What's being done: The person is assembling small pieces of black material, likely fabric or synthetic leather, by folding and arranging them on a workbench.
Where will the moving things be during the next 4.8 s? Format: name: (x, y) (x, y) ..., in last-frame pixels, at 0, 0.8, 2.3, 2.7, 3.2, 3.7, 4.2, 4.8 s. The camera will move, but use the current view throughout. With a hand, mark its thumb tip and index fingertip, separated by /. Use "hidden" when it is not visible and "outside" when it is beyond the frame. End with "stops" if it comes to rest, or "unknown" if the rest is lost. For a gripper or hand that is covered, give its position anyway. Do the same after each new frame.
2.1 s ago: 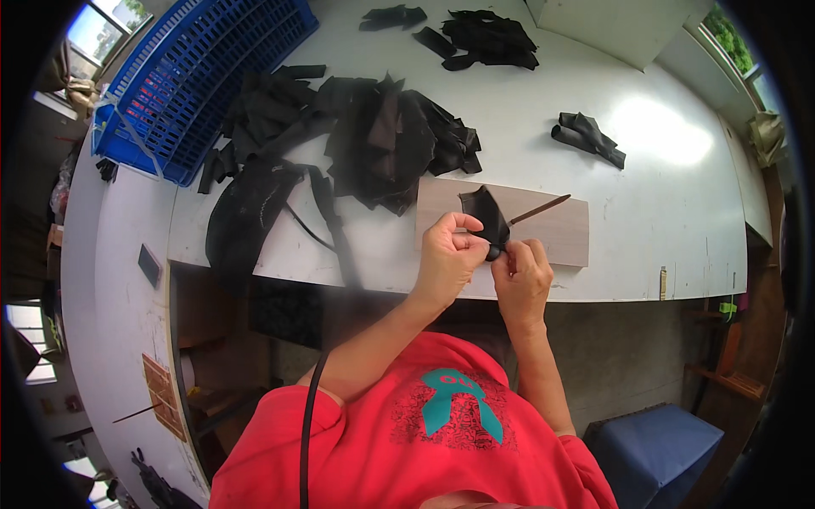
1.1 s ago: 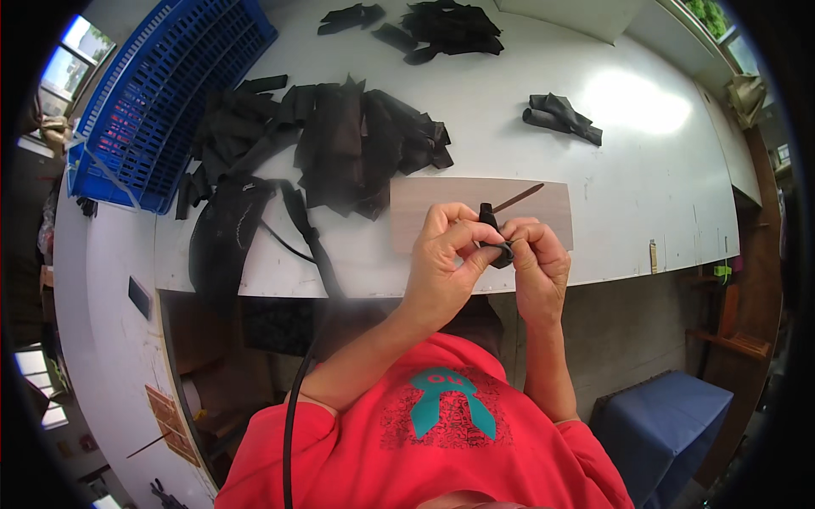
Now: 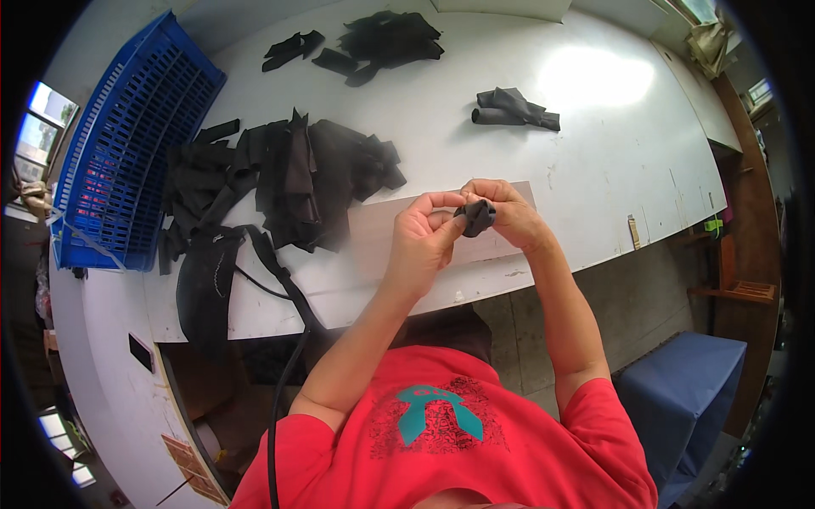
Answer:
black fabric sleeve piece: (476, 218) (469, 212) (476, 213) (457, 201) (464, 215) (583, 72) (521, 96) (521, 96)
black fabric sleeve piece: hidden hidden hidden hidden hidden hidden (372, 179) (416, 290)
left hand: (462, 216)/(464, 205) (462, 210)/(467, 205) (490, 218)/(488, 208) (441, 188)/(450, 178) (439, 204)/(441, 203) (372, 133)/(357, 125) (369, 180)/(362, 182) (396, 277)/(403, 279)
right hand: (472, 198)/(474, 214) (466, 223)/(480, 223) (462, 226)/(463, 224) (463, 220)/(472, 222) (453, 228)/(457, 223) (531, 94)/(517, 130) (431, 271)/(436, 266) (422, 279)/(422, 273)

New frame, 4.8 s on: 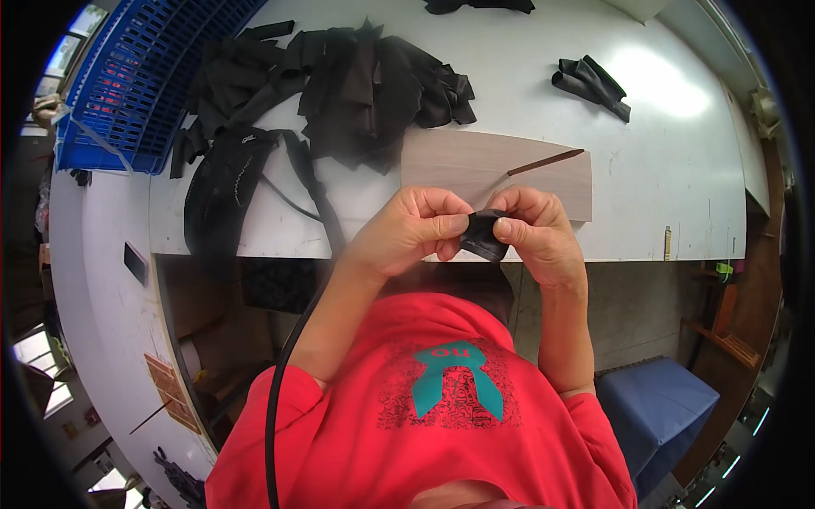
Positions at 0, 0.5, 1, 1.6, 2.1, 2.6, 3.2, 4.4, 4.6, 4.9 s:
black fabric sleeve piece: (484, 235) (466, 195) (469, 174) (499, 177) (485, 203) (555, 207) (573, 179) (544, 158) (540, 153) (555, 159)
left hand: (466, 217)/(470, 220) (490, 225)/(484, 226) (477, 208)/(471, 191) (468, 199)/(465, 181) (474, 209)/(485, 181) (535, 175)/(564, 171) (551, 151)/(552, 138) (533, 156)/(529, 154) (534, 151)/(528, 150) (546, 157)/(541, 153)
right hand: (497, 225)/(493, 219) (488, 232)/(499, 221) (497, 206)/(495, 202) (495, 199)/(488, 213) (500, 196)/(500, 204) (577, 186)/(566, 205) (560, 135)/(555, 160) (536, 169)/(552, 173) (535, 169)/(547, 173) (529, 170)/(529, 163)

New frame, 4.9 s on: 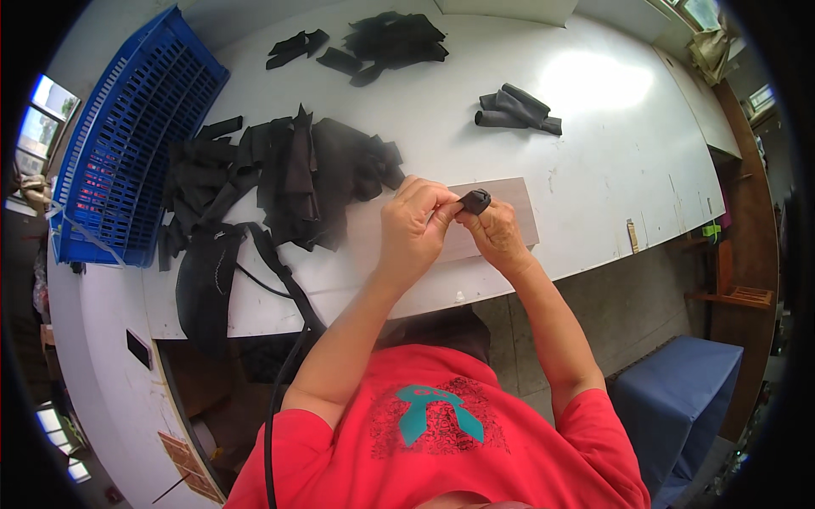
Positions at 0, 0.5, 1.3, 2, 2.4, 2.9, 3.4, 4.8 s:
black fabric sleeve piece: (475, 201) (464, 202) (463, 198) (468, 204) (458, 198) (455, 203) (548, 110) (548, 94)
left hand: (461, 204)/(455, 201) (457, 207)/(447, 206) (474, 208)/(469, 201) (483, 209)/(479, 197) (441, 186)/(452, 179) (451, 193)/(457, 186) (341, 152)/(327, 143) (401, 282)/(406, 275)
right hand: (456, 217)/(455, 211) (455, 218)/(464, 218) (453, 218)/(462, 217) (455, 223)/(458, 221) (456, 217)/(469, 218) (446, 221)/(462, 225) (524, 125)/(500, 150) (460, 242)/(437, 244)

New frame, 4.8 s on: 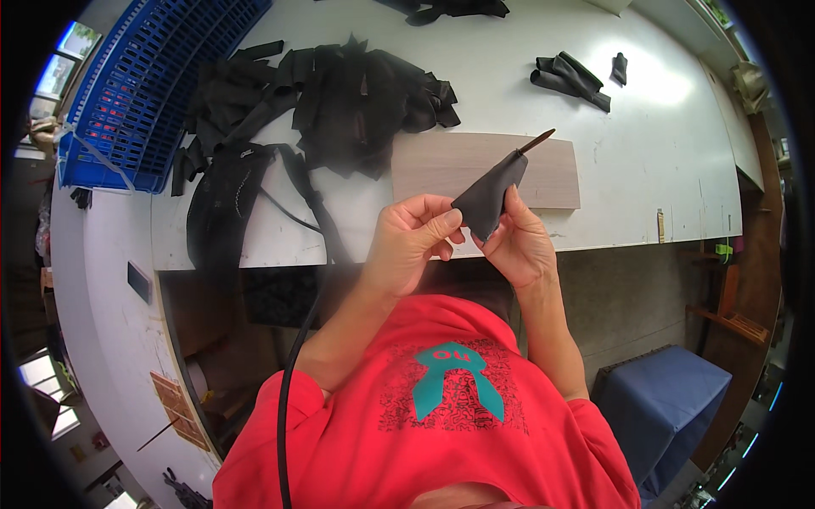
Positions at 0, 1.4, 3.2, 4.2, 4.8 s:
black fabric sleeve piece: (489, 197) (488, 208) (463, 195) (535, 195) (518, 148)
left hand: (454, 216)/(459, 211) (457, 222)/(462, 213) (448, 203)/(449, 190) (524, 177)/(531, 161) (496, 134)/(506, 128)
right hand: (518, 187)/(493, 185) (500, 202)/(481, 204) (475, 207)/(473, 214) (557, 178)/(552, 194) (532, 137)/(532, 155)

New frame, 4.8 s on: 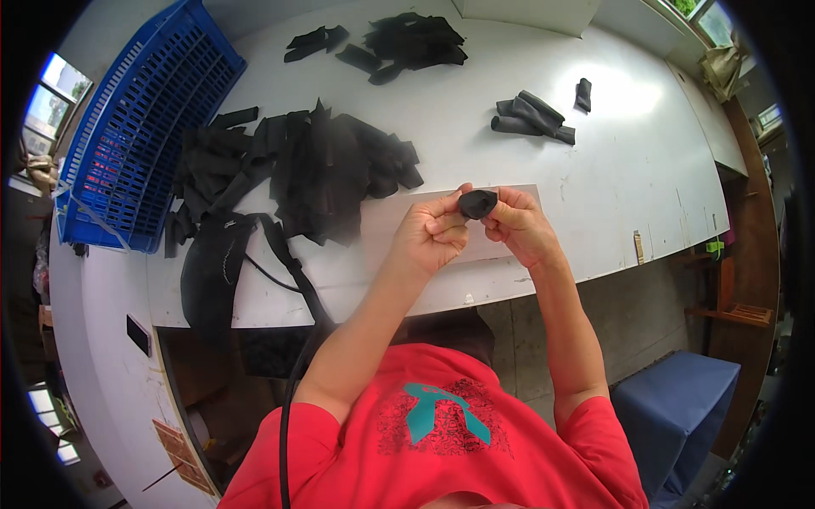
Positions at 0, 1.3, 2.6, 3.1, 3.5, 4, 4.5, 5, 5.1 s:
black fabric sleeve piece: (478, 204) (486, 202) (587, 96) (558, 131) stops
black fabric sleeve piece: hidden hidden hidden (340, 120) (451, 239) (448, 259) (442, 261) (410, 236) (438, 235)
left hand: (454, 193)/(463, 186) (504, 209)/(499, 202) (336, 148)/(327, 142) (337, 164)/(337, 159) (386, 261)/(380, 240) (412, 259)/(399, 252) (429, 266)/(426, 274) (422, 267)/(420, 269) (420, 263)/(419, 265)
right hand: (489, 192)/(491, 210) (477, 218)/(480, 225) (561, 113)/(534, 146) (461, 251)/(441, 266) (438, 242)/(426, 241) (429, 261)/(434, 256) (443, 268)/(451, 260) (437, 276)/(439, 267) (437, 263)/(443, 255)

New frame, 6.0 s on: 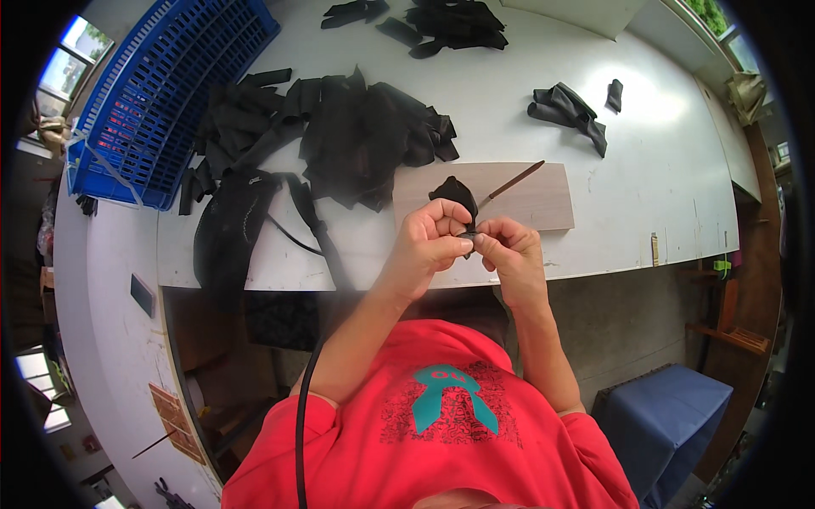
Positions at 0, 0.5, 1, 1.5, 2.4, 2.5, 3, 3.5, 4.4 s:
black fabric sleeve piece: (457, 207) (467, 212) (496, 229) (486, 246) (508, 166) (510, 176) (505, 177) (509, 173) (519, 178)
left hand: (465, 240)/(464, 220) (461, 231)/(459, 209) (480, 245)/(483, 213) (471, 236)/(470, 220) (491, 154)/(496, 150) (494, 166)/(502, 164) (493, 179)/(491, 165) (509, 177)/(509, 168) (533, 183)/(540, 167)
right hand: (477, 238)/(477, 238) (489, 228)/(486, 243) (507, 234)/(507, 241) (504, 232)/(501, 241) (522, 165)/(518, 181) (524, 171)/(520, 187) (516, 176)/(516, 190) (503, 188)/(517, 188) (498, 195)/(503, 199)

